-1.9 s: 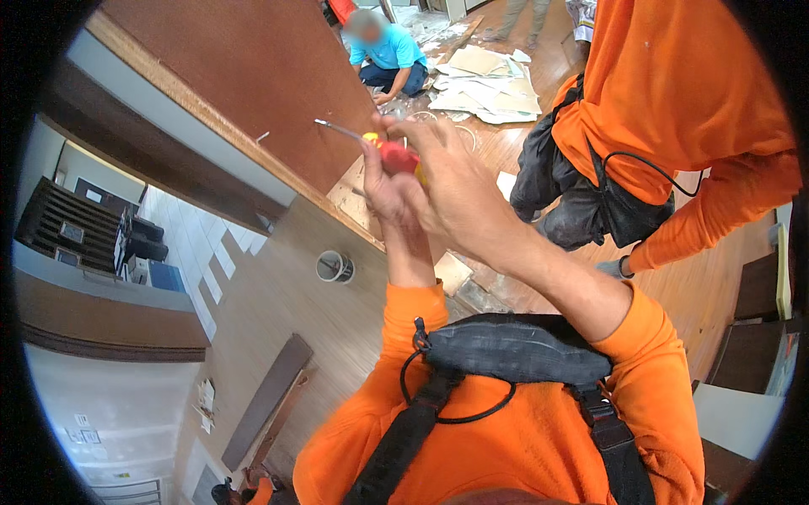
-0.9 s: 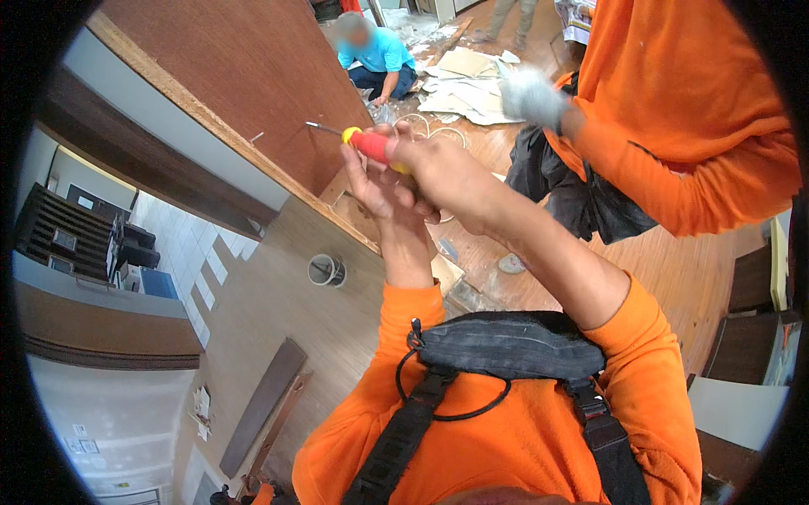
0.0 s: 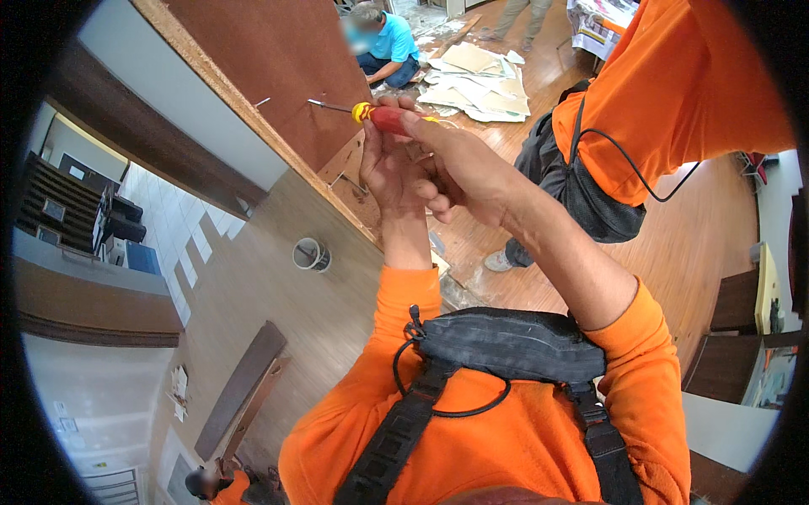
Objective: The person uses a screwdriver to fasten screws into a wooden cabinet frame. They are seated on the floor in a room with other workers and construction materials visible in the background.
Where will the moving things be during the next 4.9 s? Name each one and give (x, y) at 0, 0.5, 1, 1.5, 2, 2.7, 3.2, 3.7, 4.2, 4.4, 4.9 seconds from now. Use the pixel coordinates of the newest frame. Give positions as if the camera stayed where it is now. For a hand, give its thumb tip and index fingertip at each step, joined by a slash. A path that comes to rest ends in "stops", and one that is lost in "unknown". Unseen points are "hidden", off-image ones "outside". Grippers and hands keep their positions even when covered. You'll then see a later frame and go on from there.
red and yellow screwdriver: (374, 115) (386, 121) (385, 120) (381, 132) (379, 143) (391, 146) (399, 141) (479, 155) (528, 180) (422, 155) hidden
silver screw: (313, 102) (322, 109) (326, 109) (321, 116) (322, 125) (321, 116) (321, 112) (315, 108) (309, 111) stops
left hand: (356, 128)/(387, 103) (362, 134)/(397, 107) (367, 132)/(397, 112) (354, 140)/(389, 112) (355, 151)/(385, 124) (357, 152)/(381, 121) (325, 124)/(366, 112) (320, 111)/(332, 105) (306, 123)/(322, 111) (305, 114)/(318, 110) (307, 121)/(317, 110)
right hand: (408, 136)/(402, 161) (420, 142)/(420, 112) (421, 161)/(430, 144) (424, 153)/(425, 123) (414, 167)/(426, 139) (432, 150)/(421, 153) (441, 173)/(426, 137) (521, 157)/(511, 140) (520, 116)/(508, 130) (419, 165)/(422, 158) (366, 198)/(368, 196)

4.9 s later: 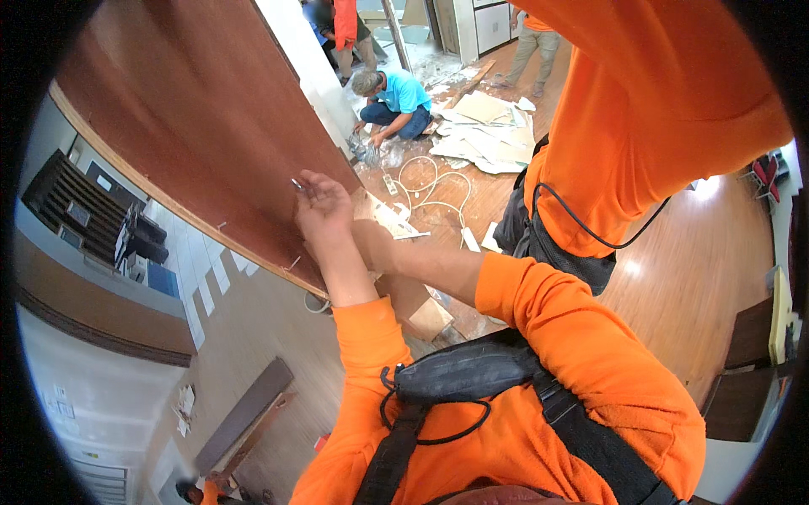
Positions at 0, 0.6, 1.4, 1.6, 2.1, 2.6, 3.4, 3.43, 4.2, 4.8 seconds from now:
red and yellow screwdriver: hidden hidden (452, 261) (465, 264) (477, 267) (463, 254) (458, 239) (459, 240) (455, 245) (447, 255)
left hand: (295, 188)/(301, 179) (299, 188)/(307, 180) (297, 185)/(302, 179) (298, 185)/(305, 180) (292, 191)/(292, 182) (297, 183)/(298, 182) (283, 179)/(283, 174) (283, 179)/(285, 172) (287, 180)/(291, 171) (410, 252)/(421, 247)
right hand: (350, 255)/(352, 253) (340, 253)/(341, 241) (438, 269)/(444, 275) (449, 274)/(454, 280) (460, 274)/(468, 283) (450, 265)/(455, 266) (447, 257)/(449, 261) (447, 256)/(450, 262) (443, 256)/(444, 261) (434, 261)/(442, 254)

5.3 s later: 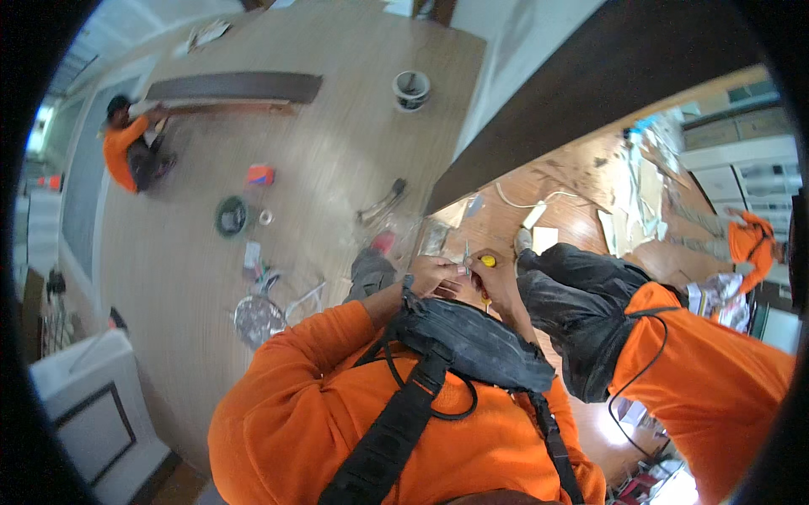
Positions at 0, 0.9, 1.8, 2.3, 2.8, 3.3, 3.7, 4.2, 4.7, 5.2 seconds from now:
red and yellow screwdriver: (484, 269) hidden hidden (447, 302) (460, 216) (452, 212) (456, 205) stops
left hand: (465, 266)/(466, 275) (249, 229)/(251, 227) (293, 325)/(287, 327) (394, 292)/(386, 296) (460, 200)/(465, 203) (456, 201)/(457, 204) (460, 195)/(461, 197) stops
right hand: (471, 258)/(471, 263) (428, 286)/(430, 292) (404, 351)/(401, 346) (453, 290)/(450, 297) (466, 225)/(461, 221) (450, 216)/(446, 219) (456, 212)/(451, 212) (457, 211)/(453, 212) (461, 207)/(454, 211) (453, 206)/(453, 207)

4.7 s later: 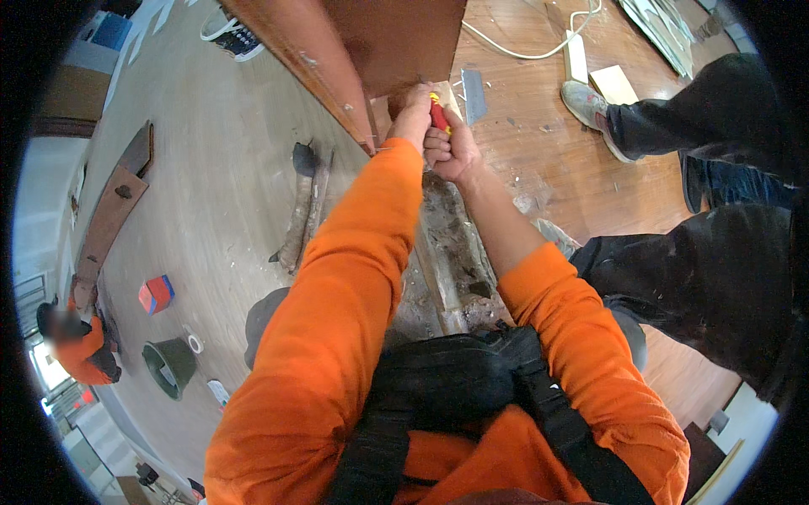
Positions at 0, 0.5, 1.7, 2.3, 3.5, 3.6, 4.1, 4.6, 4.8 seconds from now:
small dark screw: (418, 76) (418, 76) hidden hidden (419, 76) (418, 79) (428, 78) (423, 77) (434, 74)
left hand: (428, 82)/(435, 92) (435, 85)/(434, 89) (420, 101)/(425, 108) (402, 142)/(412, 139) (425, 92)/(436, 101) stops
right hand: (446, 108)/(437, 123) (429, 115)/(432, 121) (439, 101)/(430, 106) (426, 109)/(425, 113) (432, 126)/(433, 133) (420, 131)/(441, 128) (434, 119)/(423, 140) (421, 122)/(428, 127) (432, 120)/(425, 132)

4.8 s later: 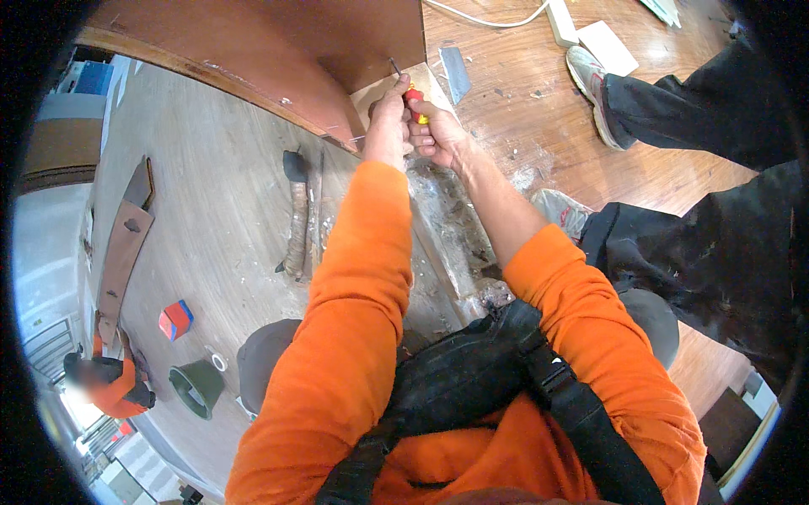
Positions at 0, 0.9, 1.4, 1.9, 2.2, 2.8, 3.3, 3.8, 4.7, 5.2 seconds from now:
left hand: (398, 76)/(405, 88) (397, 81)/(413, 92) (403, 84)/(413, 93) (408, 83)/(411, 93) (403, 85)/(408, 93) (403, 89)/(413, 97) (403, 91)/(419, 95) (407, 91)/(416, 97) (413, 87)/(423, 98) (388, 80)/(409, 90)
right hand: (407, 107)/(402, 121) (405, 112)/(413, 119) (409, 112)/(414, 121) (412, 119)/(413, 133) (410, 120)/(413, 131) (411, 127)/(424, 126) (416, 121)/(426, 120) (422, 114)/(423, 126) (415, 110)/(411, 122) (424, 129)/(414, 128)

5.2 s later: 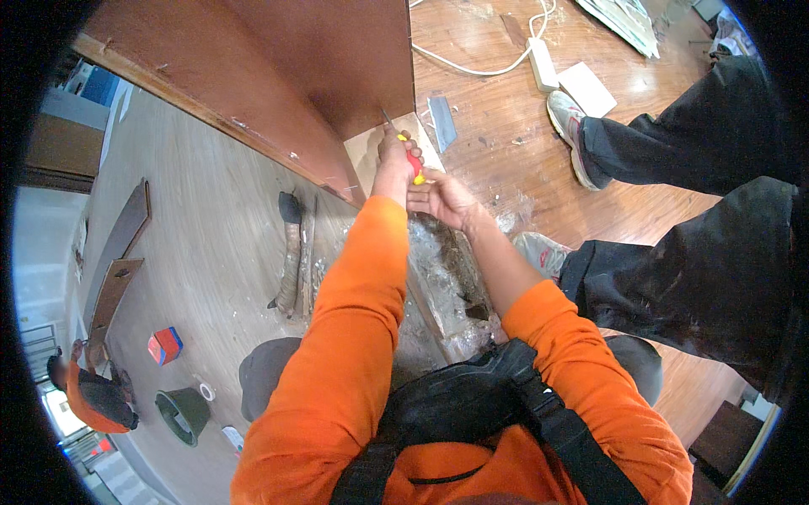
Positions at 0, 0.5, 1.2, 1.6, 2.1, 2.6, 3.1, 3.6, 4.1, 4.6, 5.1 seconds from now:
red and yellow screwdriver: (408, 149) (405, 148) (411, 145) (404, 152) (414, 153) (405, 150) (416, 149) (432, 119) (402, 154) (409, 147) (396, 153)
left hand: (386, 125)/(405, 136) (383, 122)/(403, 137) (392, 124)/(411, 130) (375, 133)/(401, 140) (388, 127)/(410, 140) (382, 129)/(406, 138) (392, 132)/(412, 140) (416, 118)/(418, 138) (405, 147)/(400, 149) (406, 131)/(410, 141) (409, 138)/(414, 146)
right hand: (417, 175)/(408, 173) (414, 173)/(425, 163) (426, 168)/(426, 170) (420, 175)/(417, 180) (419, 181)/(430, 179) (419, 175)/(412, 184) (425, 168)/(419, 183) (433, 163)/(436, 164) (401, 171)/(410, 173) (412, 171)/(428, 159) (410, 172)/(415, 179)

